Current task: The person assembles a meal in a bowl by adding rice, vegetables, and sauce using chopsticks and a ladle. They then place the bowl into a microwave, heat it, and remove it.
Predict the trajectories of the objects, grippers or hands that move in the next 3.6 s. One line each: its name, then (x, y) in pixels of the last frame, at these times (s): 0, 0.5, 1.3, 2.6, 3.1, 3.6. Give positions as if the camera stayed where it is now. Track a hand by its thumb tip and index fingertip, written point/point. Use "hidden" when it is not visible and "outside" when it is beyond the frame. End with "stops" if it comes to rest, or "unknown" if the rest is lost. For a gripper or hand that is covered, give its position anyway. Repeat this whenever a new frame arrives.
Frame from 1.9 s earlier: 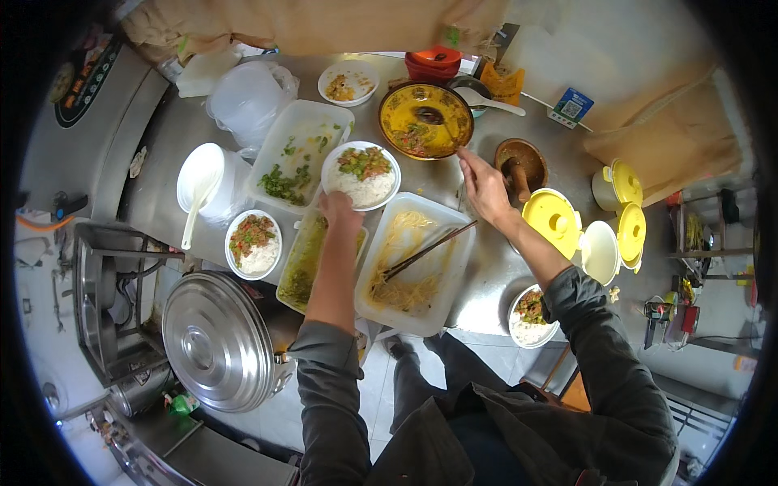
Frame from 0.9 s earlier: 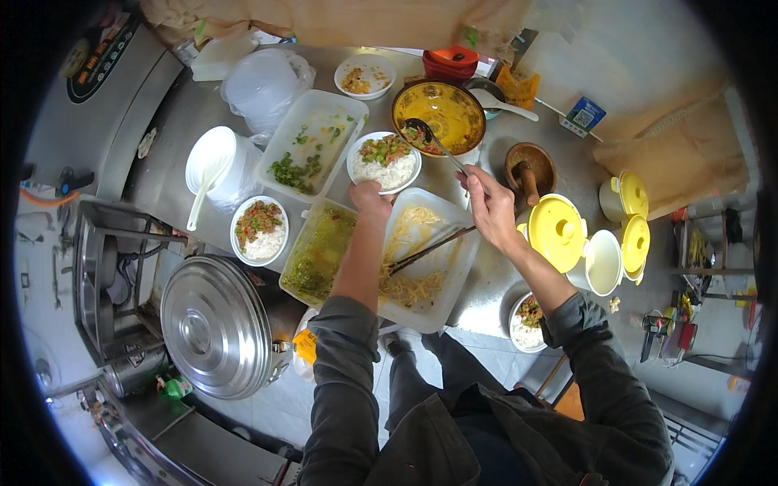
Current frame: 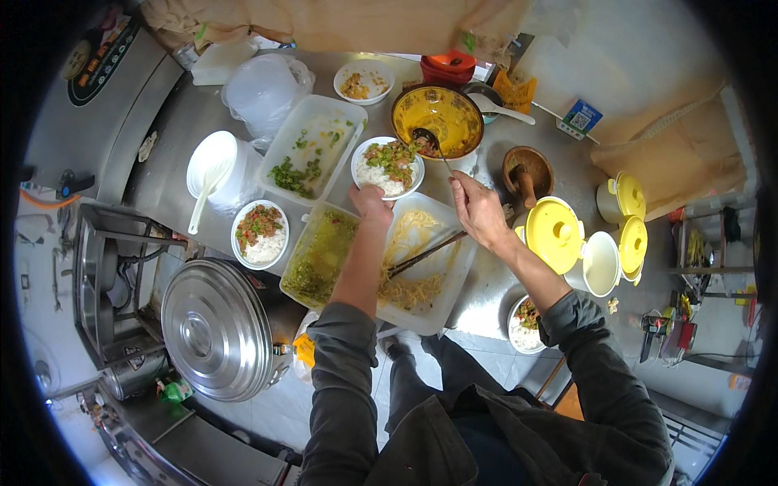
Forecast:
white bowl of rice with toppings: (388, 168) (387, 170) (380, 168) (361, 281) (338, 297) (334, 304)
metal ladle: (441, 156) (445, 141) (438, 151) (413, 354) (407, 392) (377, 416)
left hand: (380, 190)/(365, 175) (380, 195)/(361, 179) (373, 193)/(358, 187) (332, 318)/(338, 281) (313, 334)/(321, 301) (310, 339)/(322, 300)
right hand: (456, 185)/(454, 175) (469, 185)/(465, 171) (470, 197)/(464, 182) (498, 378)/(487, 364) (499, 400)/(482, 404) (482, 422)/(454, 428)

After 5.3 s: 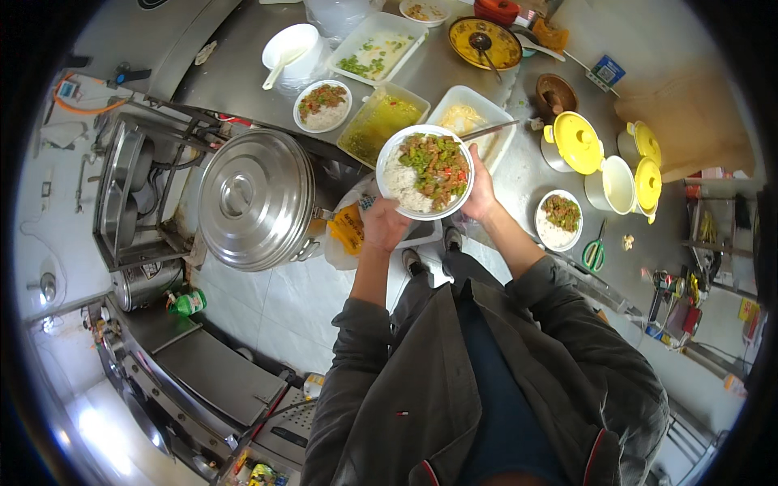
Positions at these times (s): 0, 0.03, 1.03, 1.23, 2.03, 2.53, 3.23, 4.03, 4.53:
white bowl of rice with toppings: (425, 173) (429, 176) (405, 250) (405, 248) (411, 225) (413, 217) (414, 207) (422, 223) (459, 221)
pair of dark wooden chopsticks: (484, 131) (484, 131) (466, 142) (468, 142) (460, 133) (483, 152) (475, 151) (484, 166) (475, 160)
left hand: (382, 197)/(398, 179) (384, 193)/(404, 178) (357, 248)/(380, 231) (359, 246)/(382, 229) (370, 226)/(392, 210) (375, 210)/(398, 200) (377, 197)/(400, 188) (386, 204)/(406, 201) (417, 200)/(444, 195)
right hand: (481, 142)/(443, 142) (481, 151)/(441, 148) (488, 133)/(486, 133) (498, 135)/(497, 133) (477, 130)/(463, 128) (493, 148)/(489, 145) (478, 151)/(472, 149) (511, 171)/(500, 166) (521, 191)/(503, 179)

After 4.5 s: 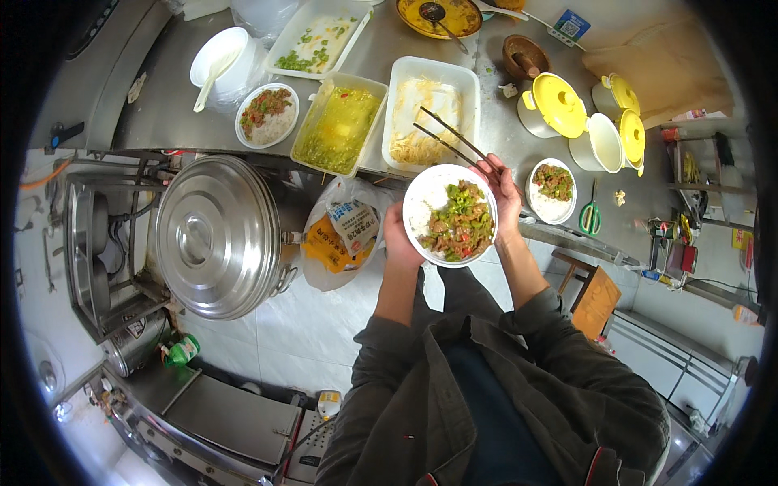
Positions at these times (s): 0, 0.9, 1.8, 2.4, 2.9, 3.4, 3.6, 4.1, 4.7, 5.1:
white bowl of rice with toppings: (450, 215) (392, 201) (389, 194) (399, 190) (392, 188) (391, 188) (394, 185) (392, 189) stops
pair of dark wooden chopsticks: (457, 142) (458, 152) (459, 146) (480, 136) (459, 141) (460, 156) (452, 140) (465, 170) (478, 194) (459, 190)
left hand: (396, 201)/(426, 189) (353, 189)/(379, 181) (352, 183)/(379, 174) (361, 174)/(388, 166) (354, 175)/(382, 167) (354, 173)/(381, 166) (357, 171)/(383, 163) (354, 176)/(382, 166) stops
right hand: (513, 168)/(488, 157) (476, 139)/(461, 142) (481, 133)/(463, 136) (495, 136)/(484, 135) (477, 129)/(463, 133) (487, 144)/(469, 149) (475, 134)/(458, 135) (478, 177)/(468, 171) (488, 200)/(480, 192) (475, 210)/(470, 199)

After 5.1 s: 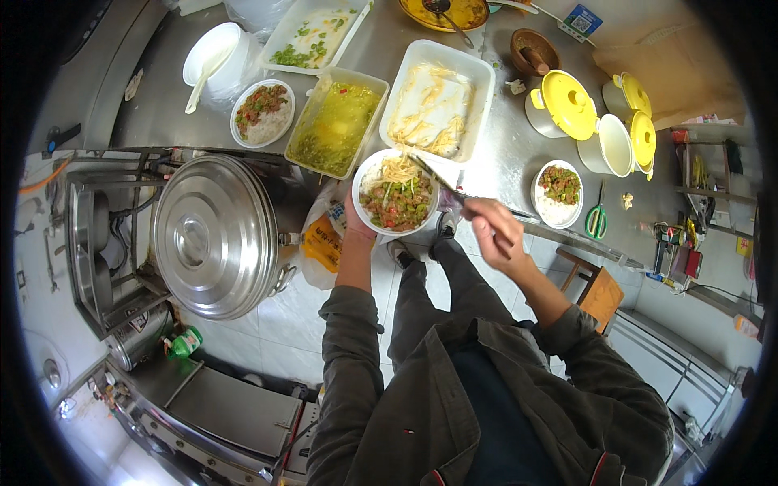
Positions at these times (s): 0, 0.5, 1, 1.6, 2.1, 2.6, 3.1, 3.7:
white bowl of rice with toppings: (395, 192) (392, 191) (392, 190) (392, 191) (398, 195) (420, 205) (406, 208) (404, 209)
pair of dark wooden chopsticks: (459, 197) (480, 146) (479, 139) (453, 188) (478, 217) (489, 222) (502, 218) (497, 209)
left hand: (354, 179)/(381, 169) (353, 177)/(381, 166) (350, 179)/(376, 167) (351, 179)/(378, 166) (351, 190)/(376, 173) (366, 195)/(401, 175) (348, 206)/(381, 182) (349, 205)/(381, 183)
right hand: (476, 218)/(471, 206) (499, 131)/(486, 138) (516, 128)/(496, 134) (469, 198)/(461, 187) (505, 237)/(496, 221) (519, 246)/(508, 230) (553, 223)/(524, 208) (545, 211)/(519, 200)

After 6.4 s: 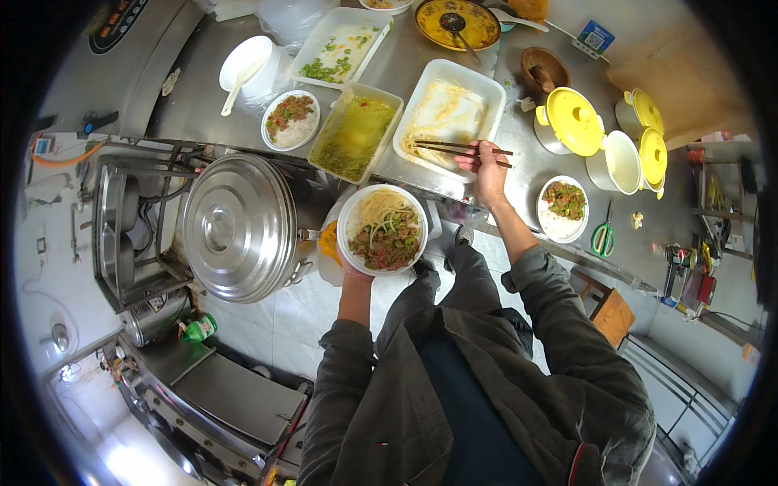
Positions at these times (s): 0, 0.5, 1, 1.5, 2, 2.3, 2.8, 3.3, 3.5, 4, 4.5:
white bowl of rice with toppings: hidden (400, 199) (407, 191) (375, 228) hidden hidden hidden hidden hidden hidden (374, 212)
metal ladle: (461, 38) (461, 38) (461, 38) (461, 38) (461, 38) (461, 38) (480, 28) (359, 138) (352, 164) (369, 149) (385, 152)
pair of dark wooden chopsticks: (462, 149) (486, 147) (469, 188) (408, 131) (465, 147) (448, 145) stops
right hand: (485, 141)/(471, 143) (522, 142)/(505, 141) (514, 179)/(496, 174) (443, 115)/(435, 116) (495, 146)/(493, 151) (482, 160)/(482, 164) (499, 26)/(496, 27) (399, 166)/(388, 152) (392, 187)/(376, 175) (396, 169)/(393, 158) (428, 132)/(421, 138)

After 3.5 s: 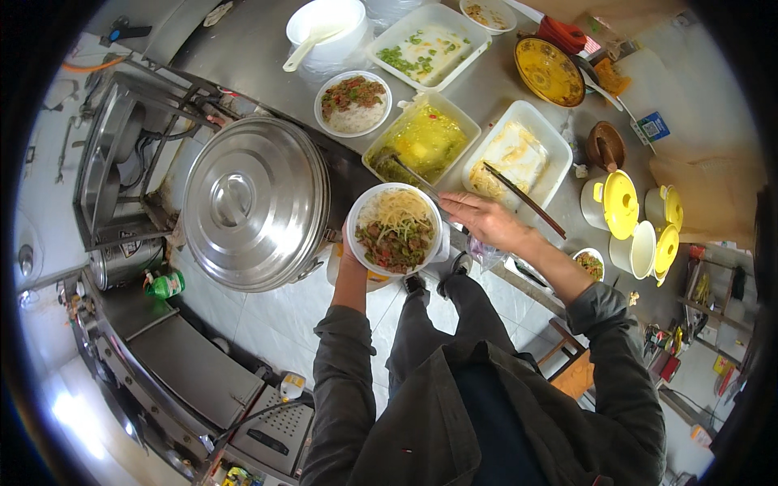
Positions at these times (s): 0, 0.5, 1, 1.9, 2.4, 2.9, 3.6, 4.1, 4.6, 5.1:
metal ladle: (422, 182) (454, 177) (454, 179) (468, 234) (498, 172) (441, 178) (450, 171) (495, 164) (458, 248) (488, 247)
right hand: (455, 220)/(444, 203) (476, 209)/(472, 195) (506, 176)/(493, 178) (523, 296)/(518, 278) (566, 209)/(547, 192) (449, 186)/(460, 187) (499, 162)/(483, 170) (567, 176)/(544, 174) (515, 308)/(509, 291) (536, 319)/(533, 307)

